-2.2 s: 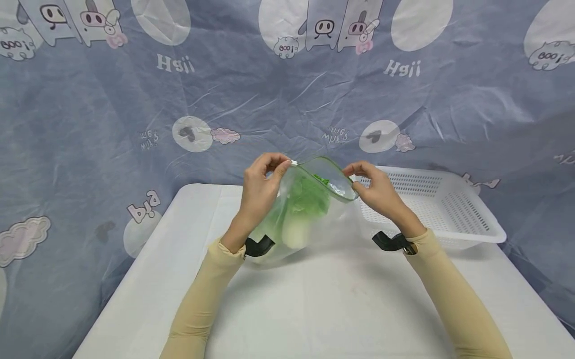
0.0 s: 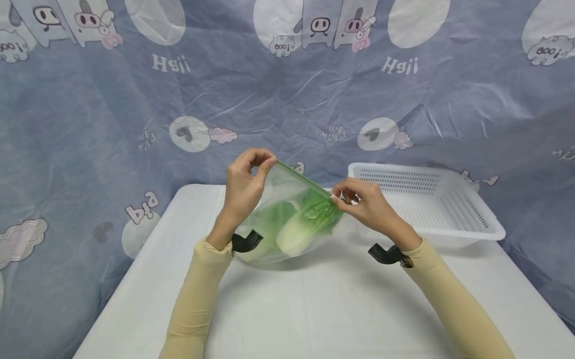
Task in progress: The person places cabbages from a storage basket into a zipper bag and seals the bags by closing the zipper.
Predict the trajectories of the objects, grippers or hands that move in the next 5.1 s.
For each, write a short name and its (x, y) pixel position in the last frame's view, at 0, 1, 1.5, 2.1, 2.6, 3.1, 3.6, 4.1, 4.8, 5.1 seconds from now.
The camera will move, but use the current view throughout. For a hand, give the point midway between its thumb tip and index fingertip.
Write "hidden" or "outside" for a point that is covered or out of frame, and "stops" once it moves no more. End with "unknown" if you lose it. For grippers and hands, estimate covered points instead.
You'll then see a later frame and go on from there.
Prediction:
translucent green zipper bag with cabbages: (289, 215) (289, 216) (286, 216) (285, 216) (282, 216) (282, 217) (280, 217) (281, 221) (274, 219) (274, 218)
left hand: (282, 161) (284, 161) (284, 161) (285, 161) (286, 161) (284, 161) (283, 161) (288, 167) (268, 159) (265, 158)
right hand: (340, 199) (339, 195) (338, 194) (335, 198) (333, 200) (333, 202) (333, 202) (334, 207) (328, 203) (331, 208)

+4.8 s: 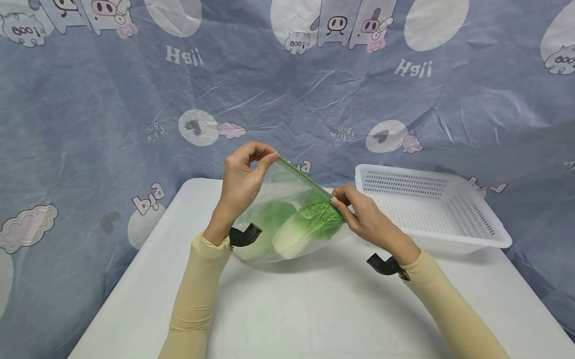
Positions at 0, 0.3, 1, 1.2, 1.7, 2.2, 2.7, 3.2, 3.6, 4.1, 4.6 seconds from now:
left hand: (284, 156) (281, 155) (280, 153) (284, 152) (289, 157) (292, 165) (293, 172) (286, 155) (281, 151) stops
right hand: (340, 203) (343, 208) (351, 213) (354, 212) (352, 203) (354, 203) (355, 203) (344, 207) (339, 213) (341, 216) (344, 219)

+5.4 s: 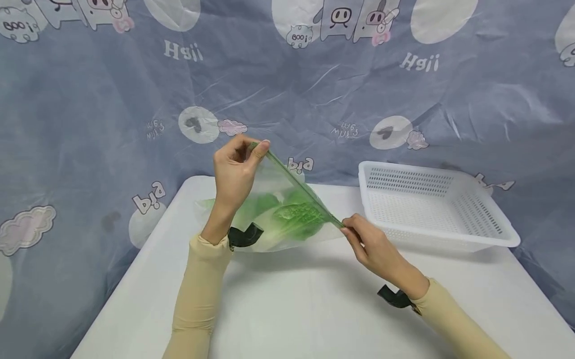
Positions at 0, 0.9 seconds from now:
translucent green zipper bag with cabbages: (278, 207) (273, 235)
left hand: (273, 147) (325, 257)
right hand: (351, 230) (341, 200)

